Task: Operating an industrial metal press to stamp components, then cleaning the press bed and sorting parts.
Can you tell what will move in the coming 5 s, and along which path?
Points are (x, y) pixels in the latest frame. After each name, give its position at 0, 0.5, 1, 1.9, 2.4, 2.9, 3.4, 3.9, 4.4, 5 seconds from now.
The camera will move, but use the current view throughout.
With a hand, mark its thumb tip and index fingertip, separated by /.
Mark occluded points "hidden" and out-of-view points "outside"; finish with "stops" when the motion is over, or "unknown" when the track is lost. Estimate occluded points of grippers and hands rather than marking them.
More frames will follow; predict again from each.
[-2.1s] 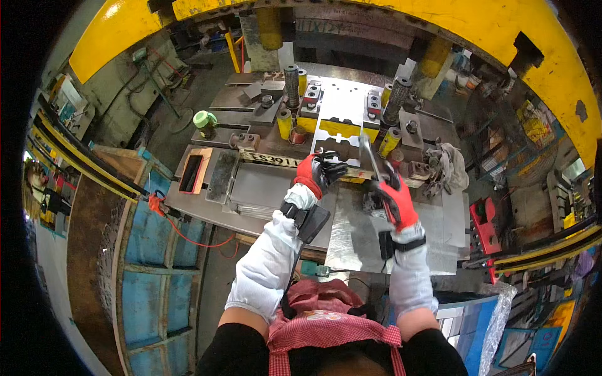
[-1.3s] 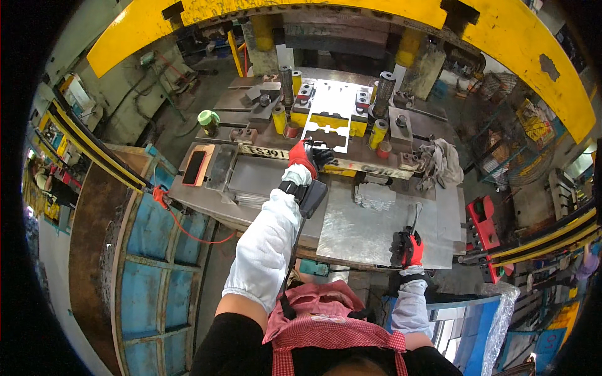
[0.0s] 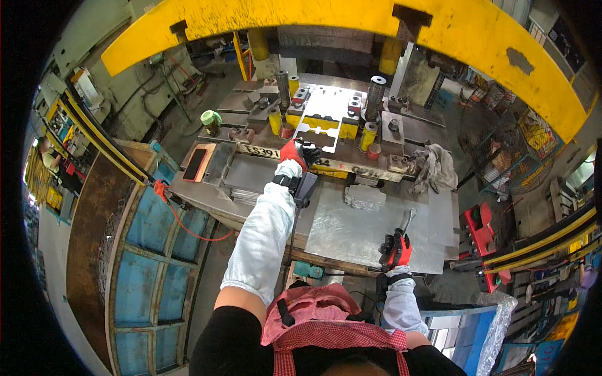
metal pick-up wand: (406, 227) (409, 226) (407, 226) (344, 129) (380, 223) (344, 201) (317, 177) (343, 227) (351, 162) (349, 154)
punched metal sheet: (321, 118) (322, 118) (323, 118) (313, 148) (120, 223) hidden hidden hidden hidden hidden
rectangular metal sheet: (250, 174) (250, 174) (250, 174) (250, 174) (250, 174) (250, 174) (256, 167) (280, 184) (329, 125) (321, 119)
left hand: (302, 137)/(310, 141) (317, 151)/(318, 148) (307, 138)/(315, 142) (296, 182)/(303, 175) (128, 242)/(135, 238) (184, 216)/(194, 210) (267, 199)/(281, 197) (274, 214)/(276, 210) (312, 132)/(312, 133) (314, 140)/(327, 141)
right hand: (399, 233)/(397, 237) (401, 234)/(398, 234) (400, 232)/(399, 233) (346, 145)/(344, 146) (381, 244)/(380, 234) (346, 224)/(347, 211) (328, 199)/(323, 188) (349, 259)/(346, 239) (357, 186)/(354, 183) (352, 181)/(350, 169)

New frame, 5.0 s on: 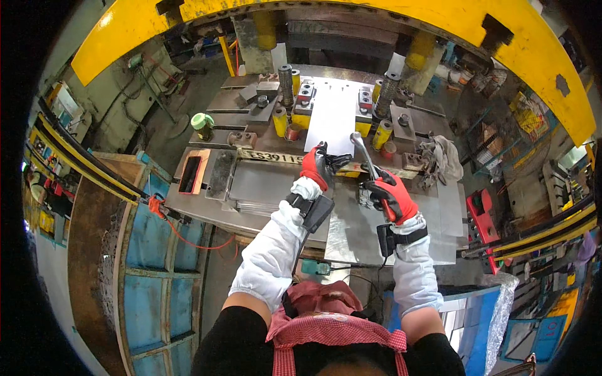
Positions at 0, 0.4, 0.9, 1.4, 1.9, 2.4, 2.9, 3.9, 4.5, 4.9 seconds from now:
metal pick-up wand: (367, 158) (429, 225) (427, 230) (427, 231) (432, 232) (427, 231) (416, 199) (399, 213) (398, 209) (396, 208)
rectangular metal sheet: (332, 120) (333, 119) (333, 120) (334, 119) (330, 118) (327, 117) (332, 119) (333, 120) (339, 103) (334, 107)
left hand: (322, 141)/(335, 142) (319, 139)/(327, 140) (315, 139)/(321, 136) (317, 140)/(323, 135) (322, 141)/(332, 138) (311, 137)/(316, 134) (318, 139)/(327, 139) (317, 140)/(331, 141) (325, 120)/(335, 120) (380, 220)/(373, 189)
right hand: (374, 187)/(369, 174) (421, 240)/(423, 230) (417, 243)/(417, 240) (418, 243)/(418, 241) (422, 245)/(423, 242) (419, 242)/(419, 242) (406, 223)/(409, 210) (401, 233)/(397, 224) (397, 224)/(391, 218) (394, 223)/(390, 221)

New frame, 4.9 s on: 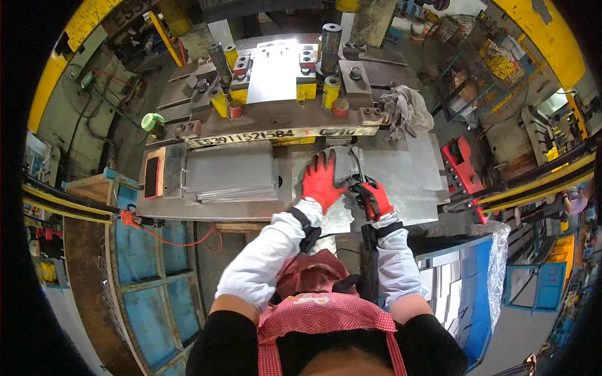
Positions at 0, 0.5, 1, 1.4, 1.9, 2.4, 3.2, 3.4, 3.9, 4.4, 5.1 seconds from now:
metal pick-up wand: (359, 169) (375, 167) (398, 194) (396, 192) (399, 193) (399, 193) (398, 193) (402, 192) (357, 139) (298, 64) (377, 169)
rectangular metal sheet: (274, 75) (274, 75) (274, 75) (274, 75) (274, 75) (274, 75) (274, 75) (274, 75) (274, 75) (274, 75) (211, 100)
left hand: (345, 184)/(331, 153) (331, 168)/(317, 146) (238, 234)/(222, 219) (232, 231)/(222, 215) (231, 225)/(223, 209) (232, 227)/(222, 209) (234, 244)/(229, 238) (236, 235)/(231, 227) (238, 229)/(224, 212) (268, 120)/(275, 121) (204, 130)/(198, 121)
right hand: (360, 186)/(356, 184) (376, 190)/(370, 182) (390, 210)/(390, 204) (391, 209)/(389, 200) (392, 208)/(391, 201) (394, 207)/(393, 199) (396, 204)/(391, 198) (397, 206)/(391, 201) (359, 179)/(358, 156) (305, 92)/(300, 90) (378, 195)/(375, 180)

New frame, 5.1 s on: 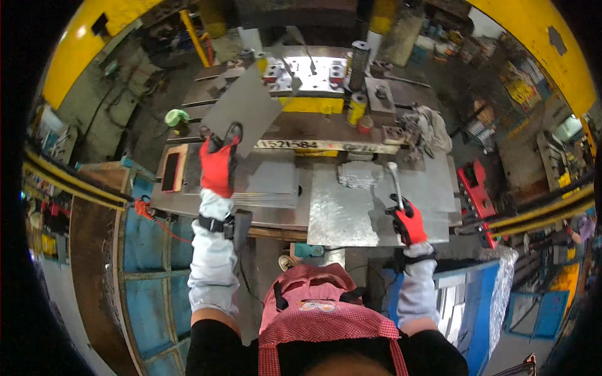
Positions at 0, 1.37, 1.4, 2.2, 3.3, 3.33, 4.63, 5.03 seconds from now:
metal pick-up wand: (397, 187) (322, 89) (322, 89) (418, 210) stops
rectangular metal sheet: (246, 103) (298, 96) stops
left hand: (236, 131)/(230, 122) (292, 126)/(307, 122) (293, 125)/(308, 122) (269, 161)/(279, 156) (256, 226)/(248, 210) (256, 226)/(248, 210) (280, 126)/(300, 128) (278, 124)/(298, 128)
right hand: (396, 212)/(394, 198) (327, 99)/(325, 105) (328, 98)/(326, 104) (409, 226)/(410, 217) stops

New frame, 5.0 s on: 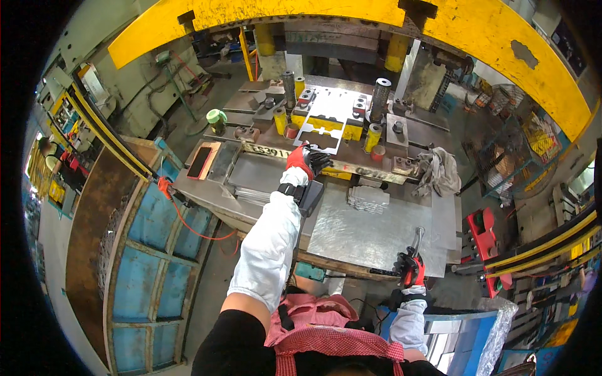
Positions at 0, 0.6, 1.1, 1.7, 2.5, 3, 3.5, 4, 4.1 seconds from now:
metal pick-up wand: (417, 244) (417, 244) (421, 247) (417, 244) (414, 242) (423, 248) (415, 243) (417, 213) (375, 165)
left hand: (303, 139)/(320, 147) (316, 145)/(324, 142) (325, 156)/(331, 151) (323, 151)/(327, 150) (323, 156)/(323, 150) (333, 154)/(336, 149) (323, 158)/(324, 151) (314, 146)/(323, 146) (307, 154)/(317, 154)
right hand: (407, 256)/(410, 249) (407, 257)/(408, 249) (408, 258)/(410, 250) (409, 258)/(409, 249) (407, 257)/(408, 249) (411, 259)/(413, 251) (407, 256)/(409, 252) (401, 236)/(411, 220) (374, 194)/(379, 175)

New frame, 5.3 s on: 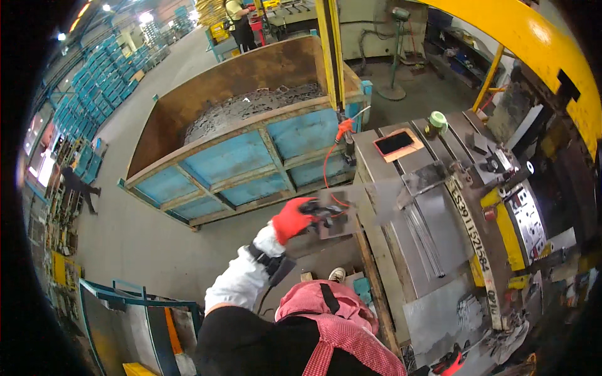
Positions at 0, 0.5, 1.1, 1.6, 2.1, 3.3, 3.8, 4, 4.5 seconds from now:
metal pick-up wand: (463, 350) (465, 347) (463, 272) (474, 259) (475, 315) (478, 336) (454, 362) stops
rectangular metal sheet: (357, 207) (244, 78) hidden hidden hidden hidden hidden hidden hidden
rectangular metal sheet: (442, 228) (442, 228) (442, 228) (448, 221) (504, 248) (518, 232) (518, 230) (517, 229) (513, 220)
left hand: (315, 217)/(319, 202) (265, 111)/(261, 102) (389, 261)/(392, 255) (436, 223)/(443, 234) (487, 238)/(494, 238) (496, 230)/(497, 243) (496, 227)/(498, 231) (495, 227)/(497, 231) (491, 225)/(496, 226)
right hand: (458, 334)/(464, 328) (457, 347)/(462, 342) (448, 294)/(459, 283) (458, 288)/(472, 276) (449, 338)/(464, 321) (456, 351)/(467, 340) (441, 361)/(439, 362) stops

